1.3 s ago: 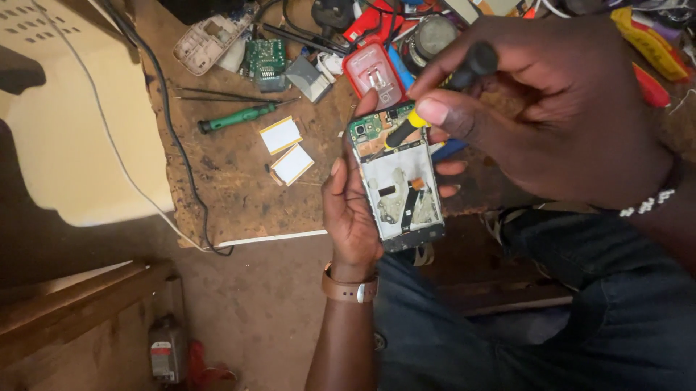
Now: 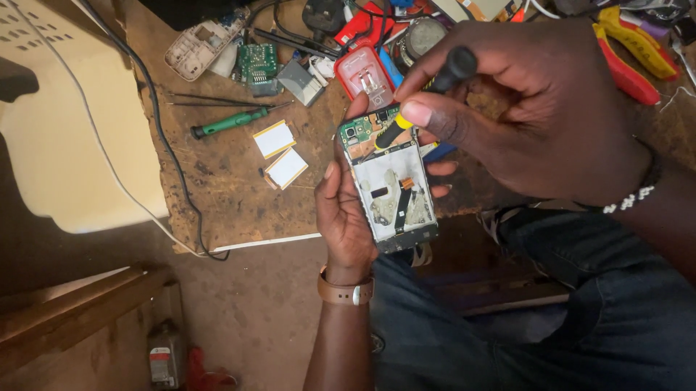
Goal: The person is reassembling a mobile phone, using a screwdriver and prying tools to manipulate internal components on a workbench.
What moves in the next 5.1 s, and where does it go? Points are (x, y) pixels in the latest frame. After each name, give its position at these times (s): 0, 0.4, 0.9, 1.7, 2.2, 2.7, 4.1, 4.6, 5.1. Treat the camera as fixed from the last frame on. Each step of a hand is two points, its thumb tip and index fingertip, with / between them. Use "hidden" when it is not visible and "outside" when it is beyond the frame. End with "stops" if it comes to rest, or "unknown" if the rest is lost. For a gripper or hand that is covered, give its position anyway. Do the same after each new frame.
opened smartphone with exposed circuit board: (388, 179) (350, 179) (354, 186) (352, 185) (353, 183) (369, 174) (375, 174) (373, 174) (371, 169)
yellow and black screwdriver: (407, 118) (464, 56) (458, 66) (449, 75) (442, 81) (427, 126) (414, 162) (411, 165) (405, 168)
left hand: (335, 162)/(363, 102) (303, 179)/(372, 114) (299, 198)/(380, 121) (298, 193)/(374, 117) (300, 195)/(376, 115) (308, 163)/(346, 103) (328, 161)/(356, 130) (327, 158)/(361, 126) (347, 184)/(329, 149)
right hand: (409, 112)/(406, 94) (485, 23)/(475, 25) (471, 39)/(466, 18) (459, 53)/(457, 45) (450, 64)/(451, 54) (441, 120)/(434, 86) (407, 185)/(414, 138) (412, 184)/(380, 151) (420, 179)/(389, 161)

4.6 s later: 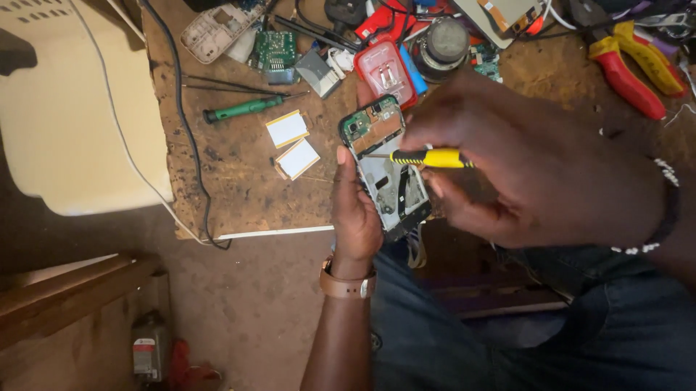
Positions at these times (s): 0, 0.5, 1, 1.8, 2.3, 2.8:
left hand: (340, 150)/(375, 121) (357, 178)/(341, 142) (360, 183)/(339, 157) (363, 188)/(341, 154) (365, 185)/(345, 155) (360, 176)/(356, 144)
right hand: (436, 178)/(407, 142) (443, 173)/(415, 153) (420, 166)/(412, 116) (433, 176)/(396, 121) (416, 173)/(399, 111) (438, 174)/(389, 138)

